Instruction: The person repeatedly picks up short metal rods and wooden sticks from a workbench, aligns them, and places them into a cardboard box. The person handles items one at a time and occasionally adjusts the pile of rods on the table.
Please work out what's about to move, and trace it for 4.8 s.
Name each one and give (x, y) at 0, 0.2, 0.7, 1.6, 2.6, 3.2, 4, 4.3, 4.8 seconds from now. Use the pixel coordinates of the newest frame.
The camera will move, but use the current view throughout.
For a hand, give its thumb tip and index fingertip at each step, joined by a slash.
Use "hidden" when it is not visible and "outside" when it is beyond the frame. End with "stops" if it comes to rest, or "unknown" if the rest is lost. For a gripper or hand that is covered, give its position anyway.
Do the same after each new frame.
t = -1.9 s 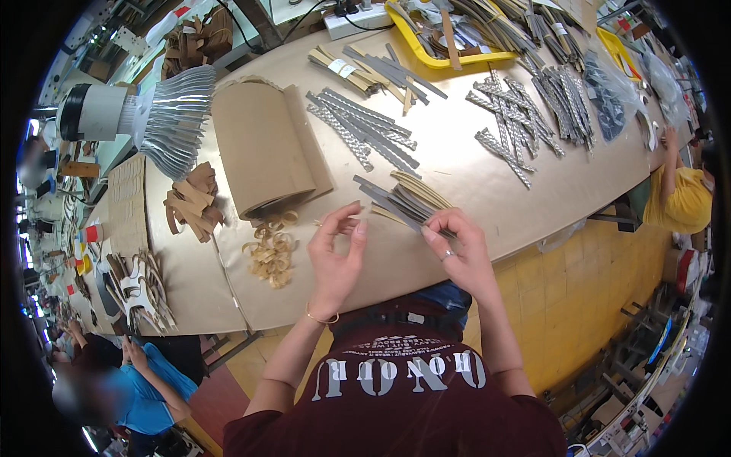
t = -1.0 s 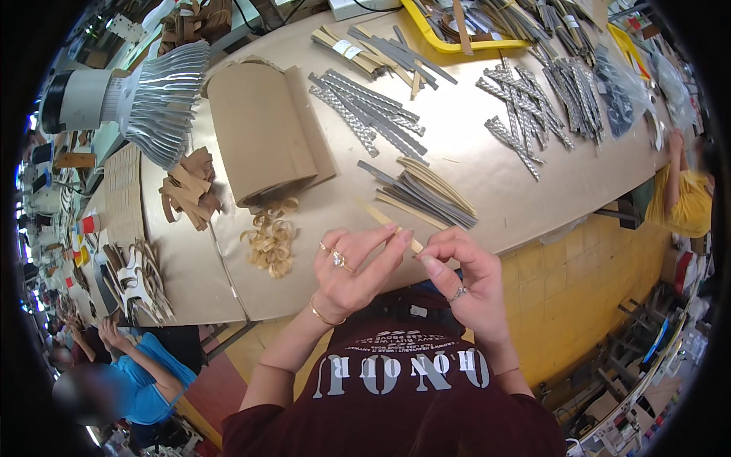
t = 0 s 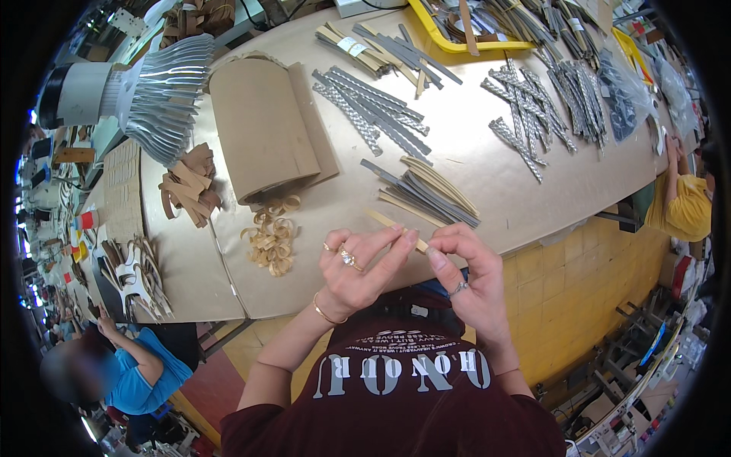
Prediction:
gray adhesive strip: (397, 230) (396, 228) (417, 243) (311, 242) (344, 222) (349, 241) (537, 237) (533, 227) (544, 253)
left hand: (393, 253)/(408, 233) (395, 254)/(410, 234) (401, 252)/(412, 233) (226, 295)/(210, 260) (290, 246)/(293, 241) (303, 246)/(295, 224) (438, 255)/(448, 231) (411, 249)/(417, 236) (410, 249)/(416, 242)
right hand: (430, 256)/(428, 249) (431, 256)/(427, 249) (428, 252)/(426, 247) (356, 221)/(360, 215) (400, 255)/(407, 226) (362, 245)/(368, 240) (532, 238)/(525, 247) (533, 229)/(538, 241) (445, 195)/(454, 185)

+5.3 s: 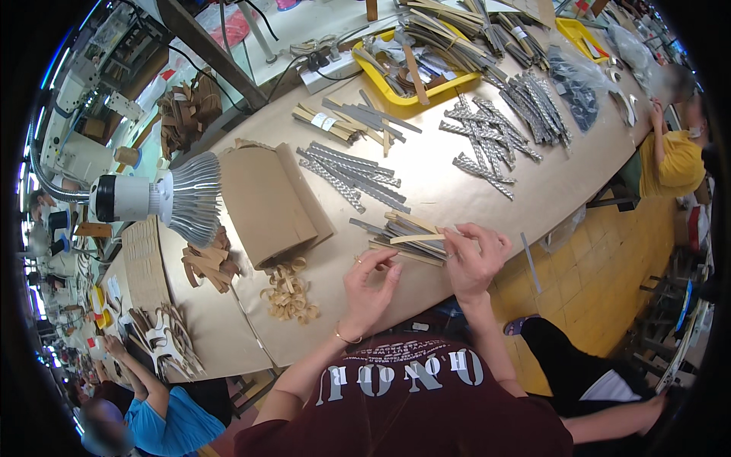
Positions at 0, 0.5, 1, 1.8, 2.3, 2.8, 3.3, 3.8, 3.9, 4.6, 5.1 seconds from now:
gray adhesive strip: (418, 238) (392, 244) (382, 252) (377, 245) (373, 247) (370, 245) (362, 251) (189, 295) (181, 304) (228, 273) (433, 185)
left hand: (398, 268)/(396, 253) (380, 246)/(380, 229) (387, 268)/(391, 250) (386, 268)/(393, 247) (386, 269)/(393, 246) (379, 270)/(389, 245) (384, 265)/(389, 248) (201, 292)/(211, 278) (204, 303)/(213, 288) (315, 302)/(331, 299) (323, 297)/(325, 293)
right hand: (445, 237)/(447, 233) (411, 267)/(414, 259) (406, 272)/(402, 267) (404, 263)/(403, 261) (403, 262)/(402, 260) (403, 260)/(401, 260) (402, 266)/(403, 263) (357, 266)/(357, 264) (351, 267)/(352, 265) (322, 261)/(306, 256) (440, 222)/(436, 200)

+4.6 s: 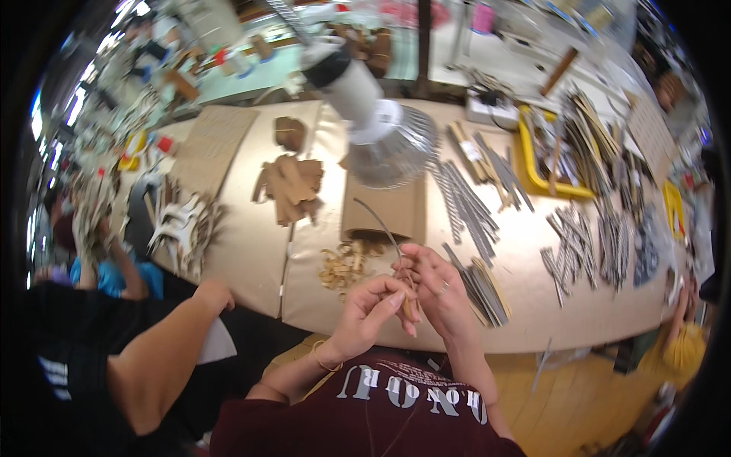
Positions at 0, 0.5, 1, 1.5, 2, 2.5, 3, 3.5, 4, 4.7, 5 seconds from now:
gray adhesive strip: (383, 225) (543, 261) (553, 349) (552, 353) (549, 352) (553, 344) (549, 342) (547, 347) stops
left hand: (396, 293)/(410, 299) (380, 290)/(383, 287) (394, 287)/(397, 259) (505, 362)/(536, 342) (503, 360)/(536, 341) (503, 360)/(534, 341) (501, 412)/(505, 419) (457, 455)/outside (493, 424)/(490, 416) (439, 452)/outside outside
right hand: (422, 264)/(403, 249) (515, 290)/(520, 272) (530, 367)/(542, 354) (522, 362)/(534, 353) (540, 353)/(534, 361) (546, 346)/(541, 354) (541, 347)/(536, 356) (533, 331)/(542, 329) (490, 301)/(498, 296) (481, 273)/(484, 272) (493, 274)/(496, 274)

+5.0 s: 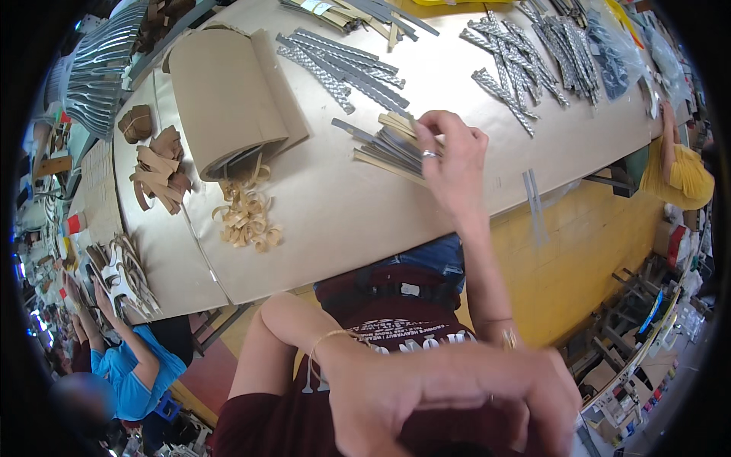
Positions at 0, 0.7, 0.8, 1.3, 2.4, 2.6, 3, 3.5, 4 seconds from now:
gray adhesive strip: (409, 121) (414, 186) (410, 193) (369, 176) (372, 183) (366, 183) (234, 211) (187, 203) (342, 189)
left hand: outside (392, 200)/(397, 177) (402, 207)/(403, 185) (387, 221)/(399, 199) (384, 215)/(385, 199) (379, 212)/(378, 196) (191, 238)/(190, 222) (246, 285)/(237, 266) (375, 257)/(378, 250)
right hand: (420, 129)/(423, 127) (424, 195)/(422, 189) (415, 200)/(414, 192) (409, 218)/(410, 209) (400, 214)/(400, 207) (396, 209)/(396, 204) (359, 206)/(360, 201) (311, 195)/(325, 187) (358, 178)/(349, 166)

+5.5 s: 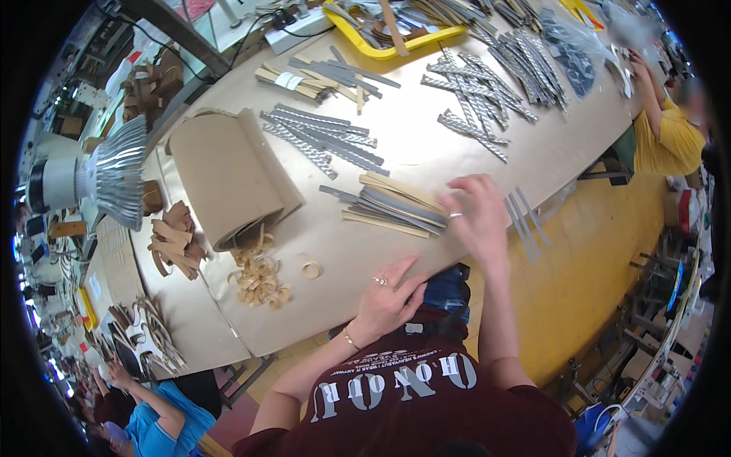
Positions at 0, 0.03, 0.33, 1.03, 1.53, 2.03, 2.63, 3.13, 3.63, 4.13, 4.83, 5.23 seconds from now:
gray adhesive strip: hidden hidden (385, 187) (312, 210) (225, 196) (239, 195) (254, 206) (260, 212) (266, 231) (139, 319) (348, 228) (407, 238)
curled tan backing paper: hidden hidden hidden hidden hidden hidden hidden hidden (324, 226) (299, 249) (317, 263) (317, 263)
left hand: (419, 288)/(424, 274) (420, 287)/(425, 273) (423, 282)/(426, 270) (352, 231)/(347, 203) (312, 222)/(306, 209) (331, 232)/(326, 210) (336, 235)/(332, 212) (337, 237)/(334, 215) (313, 234)/(311, 221) (130, 341)/(123, 311) (385, 289)/(388, 288) (415, 296)/(420, 292)
right hand: (451, 197)/(467, 183) (438, 195)/(454, 182) (404, 188)/(417, 182) (371, 223)/(368, 228) (344, 210)/(343, 202) (348, 218)/(341, 215) (352, 219)/(346, 215) (356, 220)/(349, 217) (343, 231)/(340, 227) (310, 246)/(316, 242) (358, 228)/(352, 220) (398, 229)/(391, 227)

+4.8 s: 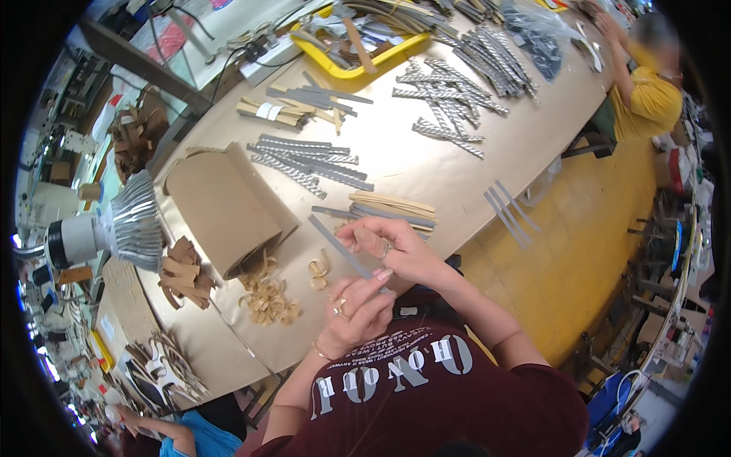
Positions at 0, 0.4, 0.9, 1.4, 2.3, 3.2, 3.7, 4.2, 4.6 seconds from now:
gray adhesive strip: (342, 248) (397, 248) (522, 182) (516, 191) (507, 207) stops
gray adhesive strip: hidden hidden hidden hidden (390, 195) (384, 204) (350, 203) (347, 211) (356, 228)
left hand: (385, 296)/(387, 295) (414, 299)/(418, 295) (410, 295)/(412, 273) (413, 296)/(416, 275) (413, 286)/(414, 274) (375, 211)/(373, 197) (356, 250)/(354, 235) (358, 251)/(357, 235) (349, 253)/(346, 237)
right hand: (352, 245)/(346, 238) (388, 240)/(382, 239) (513, 181)/(513, 195) (511, 183)/(531, 197) (400, 197)/(406, 193) (402, 203)/(402, 199) (371, 255)/(372, 241) (373, 248)/(370, 237) (365, 254)/(366, 247)

